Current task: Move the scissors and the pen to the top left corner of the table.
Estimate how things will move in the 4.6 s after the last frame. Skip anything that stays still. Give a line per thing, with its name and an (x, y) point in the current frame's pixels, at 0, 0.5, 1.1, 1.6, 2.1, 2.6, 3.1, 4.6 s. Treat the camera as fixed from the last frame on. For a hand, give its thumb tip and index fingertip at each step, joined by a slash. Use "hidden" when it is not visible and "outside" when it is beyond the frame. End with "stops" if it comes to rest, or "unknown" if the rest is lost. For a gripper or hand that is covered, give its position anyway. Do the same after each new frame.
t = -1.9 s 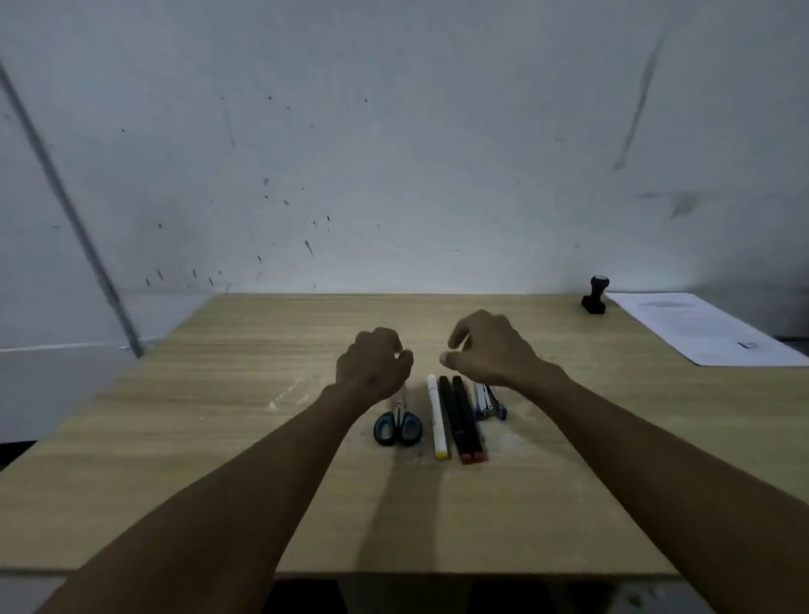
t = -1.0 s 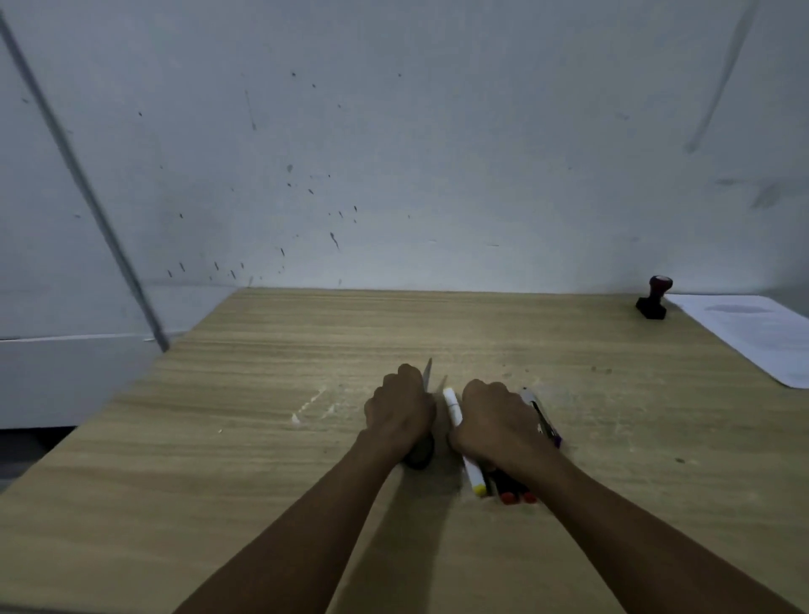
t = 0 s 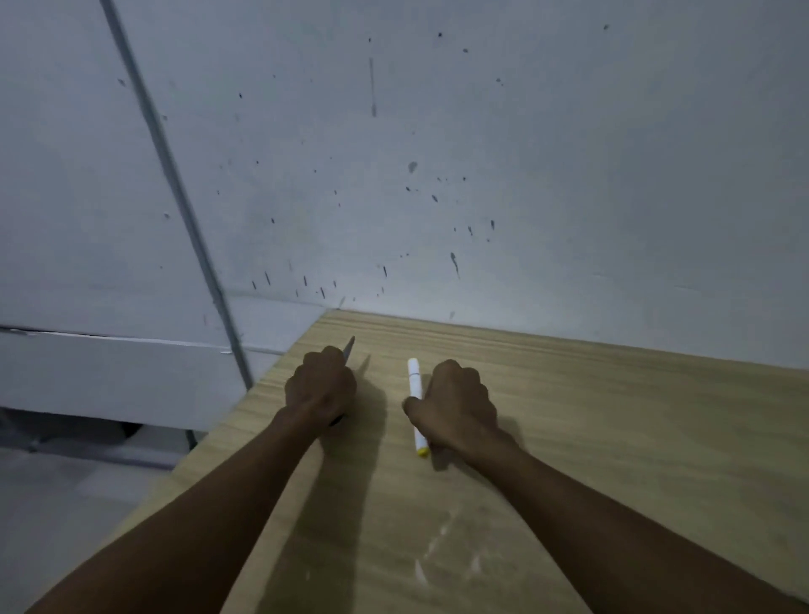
blue-handled scissors: (344, 367) (342, 327) (339, 336) (339, 335) (339, 328) (326, 347) stops
white marker with yellow end: (417, 406) (375, 349) (365, 341) (358, 339) (356, 338) (366, 347) stops
left hand: (338, 364)/(335, 367) (336, 326)/(335, 333) (338, 330)/(332, 337) (334, 333)/(333, 334) (333, 319)/(330, 321) (413, 344)/(415, 338) (701, 544)/(697, 546) (712, 584)/(671, 572)
right hand: (415, 401)/(434, 393) (375, 346)/(382, 344) (359, 341)/(367, 342) (360, 347)/(359, 346) (357, 346)/(373, 344) (453, 386)/(472, 371) (782, 580)/(776, 548) outside

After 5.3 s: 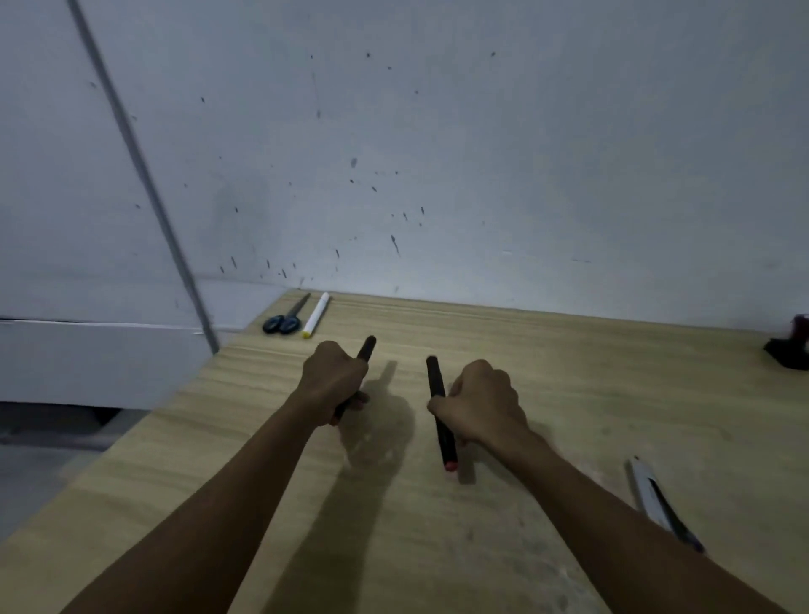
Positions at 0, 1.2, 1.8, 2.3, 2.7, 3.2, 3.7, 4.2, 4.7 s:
black marker with red end: (354, 379) (330, 316) stops
black marker with red end: (441, 413) (342, 316) (338, 313) (346, 316) stops
small metal stapler: (662, 505) (662, 505) (662, 505) (662, 505) (662, 505) (670, 509) (523, 419) (394, 317) (378, 300)
left hand: (360, 364)/(357, 378) (330, 304)/(325, 295) (332, 303)/(324, 299) (386, 322)/(387, 316) (506, 392)/(507, 387) (574, 448)/(569, 468) (497, 391)/(501, 407) (395, 322)/(383, 330) (373, 300)/(362, 305)
right hand: (431, 405)/(449, 403) (346, 306)/(354, 305) (349, 314)/(352, 312) (411, 342)/(418, 333) (548, 414)/(560, 399) (607, 484)/(643, 485) (523, 441)/(555, 415) (460, 375)/(477, 361) (445, 345)/(455, 335)

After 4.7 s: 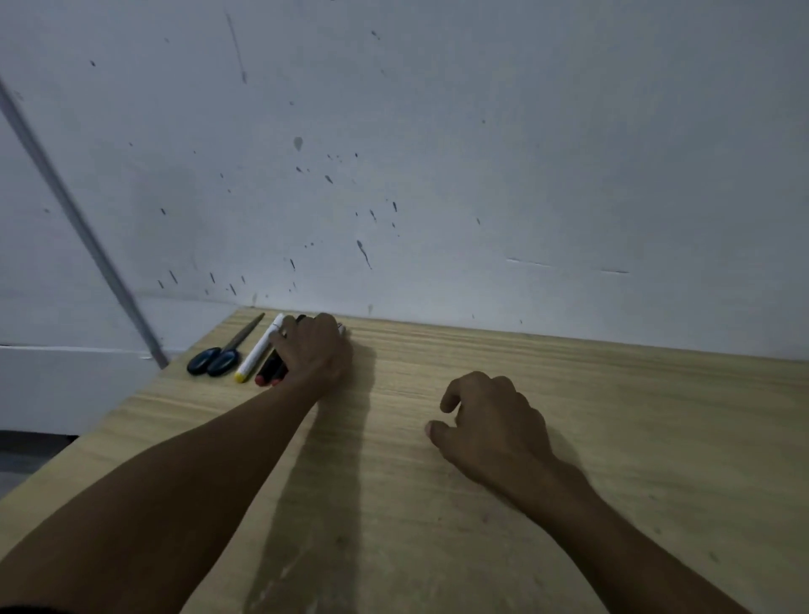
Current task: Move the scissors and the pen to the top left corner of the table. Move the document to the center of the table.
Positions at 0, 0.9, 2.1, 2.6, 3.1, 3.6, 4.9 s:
small metal stapler: (340, 335) (328, 354) stops
left hand: (339, 330)/(326, 336) (617, 461)/(606, 418) outside outside outside outside outside
right hand: (426, 414)/(442, 395) (701, 527)/(707, 492) outside outside outside outside outside

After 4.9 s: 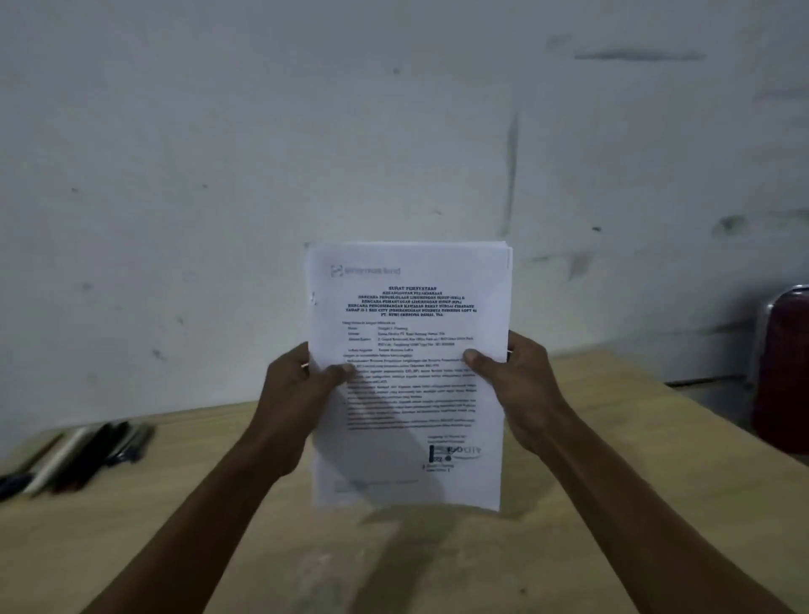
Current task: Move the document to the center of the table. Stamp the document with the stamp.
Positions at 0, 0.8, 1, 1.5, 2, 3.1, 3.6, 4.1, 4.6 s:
printed paper document: (408, 375) (301, 444) (304, 446) (305, 544) (312, 590) (293, 610) stops
left hand: (350, 371)/(351, 345) (169, 491)/(173, 459) (169, 491)/(172, 459) (164, 578)/(154, 557) outside/(147, 608) (213, 572)/(202, 541) (413, 483)/(410, 462) (453, 408)/(453, 396) (441, 402)/(442, 393)
right hand: (465, 355)/(461, 334) (306, 471)/(309, 444) (308, 473)/(309, 446) (320, 548)/(309, 525) (312, 613)/(327, 579) (336, 574)/(361, 539) (464, 474)/(475, 457) (490, 388)/(512, 379) (487, 380)/(506, 381)

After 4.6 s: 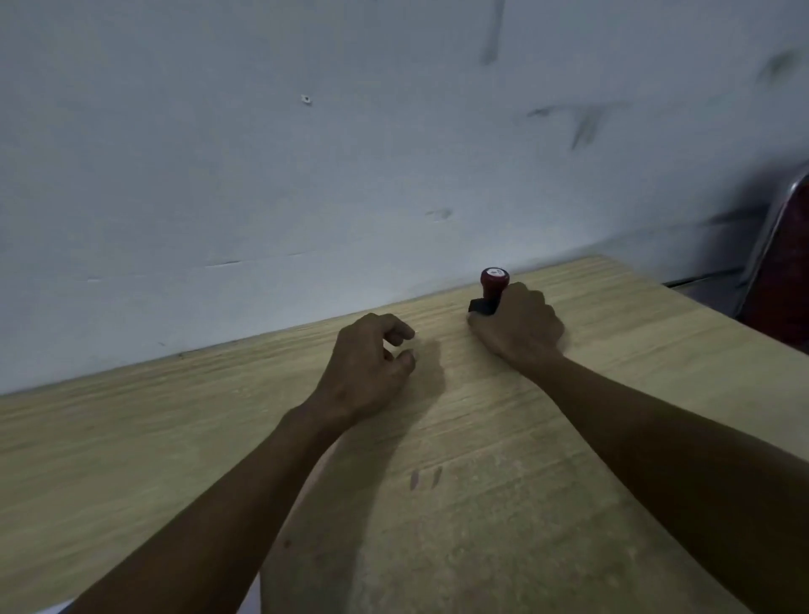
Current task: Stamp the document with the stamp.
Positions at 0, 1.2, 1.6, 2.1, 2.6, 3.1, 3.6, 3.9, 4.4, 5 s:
red-handled stamp: (490, 294) outside outside outside hidden outside outside outside outside outside
left hand: (413, 349)/(413, 333) outside outside outside outside outside outside outside outside outside
right hand: (475, 305)/(500, 304) outside outside outside outside outside outside outside outside outside

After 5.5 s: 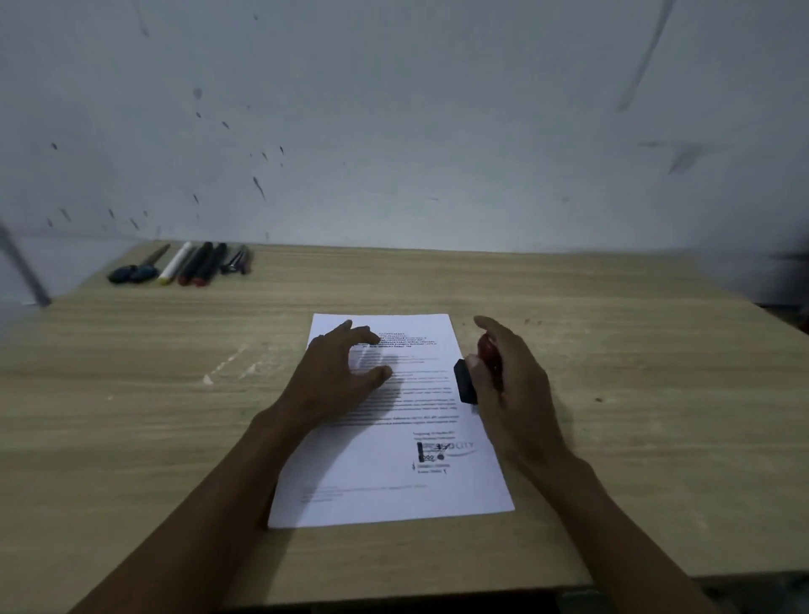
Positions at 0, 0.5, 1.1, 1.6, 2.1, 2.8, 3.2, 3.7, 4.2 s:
red-handled stamp: (482, 368) (470, 377) (465, 411) (458, 420) (457, 423) (455, 425) (456, 425) (526, 347) (521, 362)
left hand: (393, 369)/(379, 338) (393, 389)/(382, 364) (397, 387)/(383, 362) (393, 387)/(383, 363) (394, 387)/(383, 362) (393, 389)/(382, 366) (393, 392)/(383, 367) (350, 331)/(345, 332) (350, 337)/(346, 336)
right hand: (474, 354)/(476, 320) (461, 366)/(466, 332) (452, 402)/(459, 367) (447, 412)/(452, 377) (446, 415)/(451, 377) (445, 419)/(450, 379) (446, 419)/(454, 378) (515, 335)/(526, 306) (503, 356)/(508, 321)

